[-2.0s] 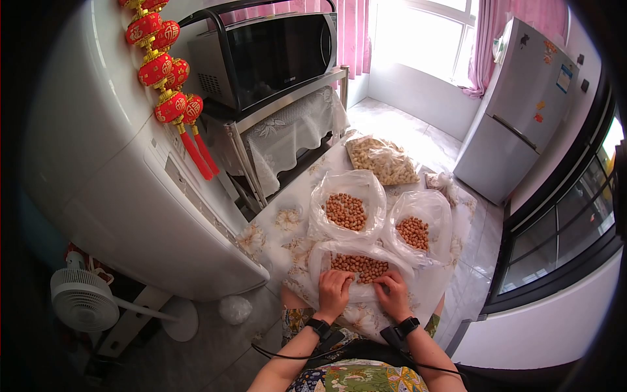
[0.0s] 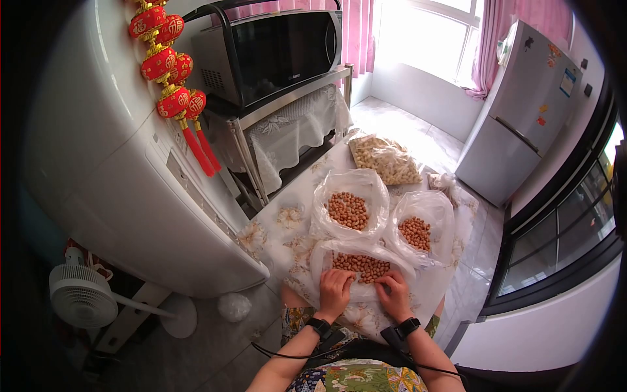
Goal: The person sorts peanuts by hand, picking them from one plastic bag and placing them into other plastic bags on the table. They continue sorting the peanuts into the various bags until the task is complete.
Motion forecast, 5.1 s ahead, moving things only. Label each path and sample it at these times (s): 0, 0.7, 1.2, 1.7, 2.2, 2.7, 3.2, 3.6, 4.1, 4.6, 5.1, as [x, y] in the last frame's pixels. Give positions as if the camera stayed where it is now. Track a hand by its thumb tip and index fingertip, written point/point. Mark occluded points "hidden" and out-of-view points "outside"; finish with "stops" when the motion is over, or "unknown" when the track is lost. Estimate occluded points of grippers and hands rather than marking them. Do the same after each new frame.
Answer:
shelled peanut: hidden hidden hidden hidden [354, 281] [336, 265] [410, 248] hidden hidden hidden hidden
left hand: [352, 279]/[353, 276] [352, 278]/[353, 275] [352, 278]/[353, 275] [352, 278]/[352, 276] [357, 279]/[352, 278] [330, 266]/[333, 264] [405, 252]/[405, 243] [389, 259]/[393, 252] [363, 281]/[364, 275] [363, 282]/[359, 277] [378, 283]/[375, 279]

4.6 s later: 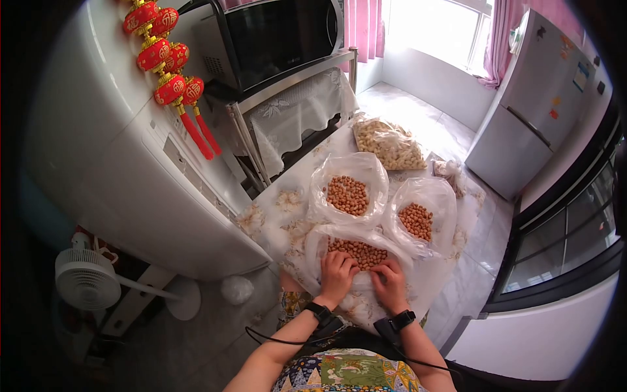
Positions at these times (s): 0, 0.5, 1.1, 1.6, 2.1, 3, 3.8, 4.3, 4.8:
left hand: [358, 269]/[354, 264] [372, 271]/[369, 267] stops

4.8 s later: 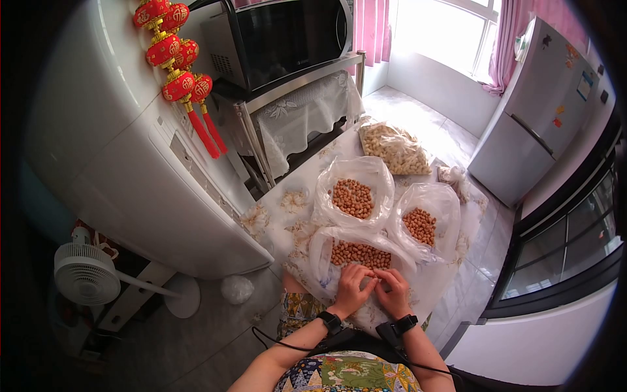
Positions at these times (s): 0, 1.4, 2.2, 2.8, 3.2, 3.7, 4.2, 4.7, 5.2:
shelled peanut: [376, 276] [354, 253] hidden hidden hidden hidden hidden hidden hidden
shelled peanut: hidden hidden hidden [367, 278] [371, 277] [412, 228] hidden hidden hidden
left hand: [376, 279]/[371, 275] [351, 255]/[350, 250] [354, 273]/[352, 268] [372, 278]/[366, 274] [371, 278]/[366, 276] [368, 276]/[364, 276] [364, 275]/[361, 272] [360, 276]/[360, 267] [362, 276]/[363, 267]
right hand: [376, 282]/[375, 270] [372, 279]/[374, 274] [374, 278]/[375, 274] [370, 283]/[373, 276] [373, 280]/[377, 276] [409, 231]/[413, 231] [414, 232]/[418, 225] [372, 277]/[372, 271] [369, 278]/[371, 272]

